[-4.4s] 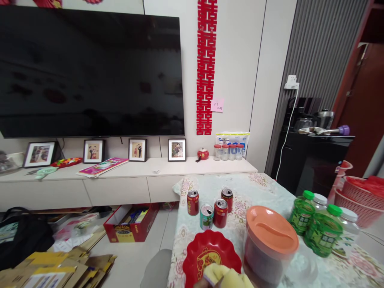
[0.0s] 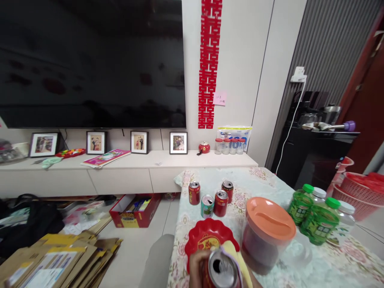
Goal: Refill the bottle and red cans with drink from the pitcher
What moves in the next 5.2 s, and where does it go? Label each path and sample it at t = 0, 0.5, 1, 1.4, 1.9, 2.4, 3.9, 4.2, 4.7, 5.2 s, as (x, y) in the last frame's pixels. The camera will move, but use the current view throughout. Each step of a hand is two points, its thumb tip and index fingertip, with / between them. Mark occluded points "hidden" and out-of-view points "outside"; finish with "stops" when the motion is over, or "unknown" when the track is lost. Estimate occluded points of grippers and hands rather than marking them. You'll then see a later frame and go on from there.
red drink can: hidden (225, 280) (221, 276) (213, 268) (227, 280) (215, 274) (215, 275) (200, 258) (218, 284) (208, 278)
yellow cloth: hidden (250, 287) outside outside outside (239, 287) outside outside outside outside

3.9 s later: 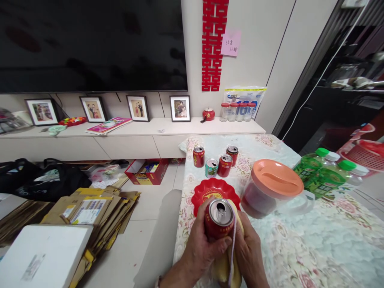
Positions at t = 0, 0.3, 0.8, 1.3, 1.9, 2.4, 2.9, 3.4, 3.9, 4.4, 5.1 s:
red drink can: (218, 221) (204, 208) (221, 227) (212, 222) (231, 239) (223, 221) (215, 227) (222, 229) (217, 227) (228, 239) (214, 223)
yellow cloth: (231, 256) (221, 236) (232, 261) (225, 251) (248, 235) (235, 256) (236, 233) (242, 247) (239, 229) (243, 228) (235, 233)
left hand: (230, 240)/(215, 201) (218, 221)/(201, 193) (230, 258)/(217, 207) (227, 246)/(206, 205) (241, 280)/(235, 219) (225, 248)/(212, 201) (235, 253)/(222, 209) (234, 255)/(214, 210) (238, 257)/(219, 211) (243, 287)/(221, 216) (234, 246)/(219, 207)
right hand: (231, 216)/(225, 209) (223, 230)/(224, 211) (230, 218)/(221, 211) (229, 220)/(221, 217) (244, 216)/(232, 210) (236, 216)/(227, 210) (238, 225)/(232, 211) (234, 218)/(224, 217) (243, 227)/(239, 209) (242, 217)/(230, 214) (241, 227)/(238, 210)

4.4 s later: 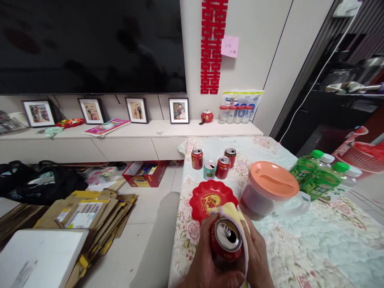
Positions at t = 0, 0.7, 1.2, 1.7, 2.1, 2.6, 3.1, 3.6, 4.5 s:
red drink can: (226, 241) (212, 225) (224, 232) (217, 224) (220, 227) (215, 230) (222, 237) (217, 228) (217, 230)
yellow cloth: (241, 230) (233, 234) (238, 260) (237, 248) (238, 253) (227, 266) (238, 257) (236, 262) (241, 252)
left hand: outside/(219, 218) (232, 247)/(217, 209) (230, 263)/(217, 212) (222, 245)/(210, 206) (224, 253)/(217, 209) (228, 260)/(211, 208) (234, 268)/(219, 212) (229, 253)/(213, 207) (225, 246)/(214, 211)
right hand: (240, 219)/(228, 216) (238, 228)/(235, 212) (234, 221)/(232, 206) (239, 231)/(234, 217) (239, 225)/(233, 212) (229, 223)/(222, 217) (240, 226)/(231, 218) (236, 225)/(228, 219) (239, 242)/(230, 234)

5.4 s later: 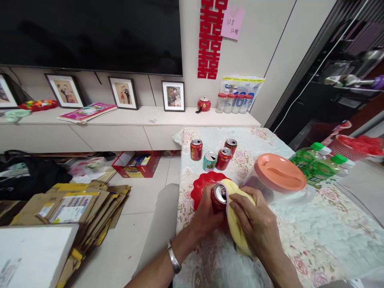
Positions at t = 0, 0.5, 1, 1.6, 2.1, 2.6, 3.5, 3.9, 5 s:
yellow cloth: (238, 218) (229, 215) (233, 209) (233, 212) (227, 214) (232, 209) (229, 225) (228, 222) (225, 220)
left hand: (230, 212)/(220, 188) (224, 201)/(219, 188) (223, 203)/(215, 188) (224, 203)/(215, 188) (221, 198)/(215, 188) (222, 204)/(213, 187) (217, 206)/(213, 186) (220, 203)/(211, 181) (217, 201)/(215, 180)
right hand: (236, 202)/(231, 197) (230, 198)/(226, 198) (232, 197)/(228, 194) (233, 198)/(231, 199) (227, 200)/(224, 201) (232, 201)/(226, 197) (229, 201)/(224, 203) (231, 202)/(224, 197) (229, 199)/(223, 188)

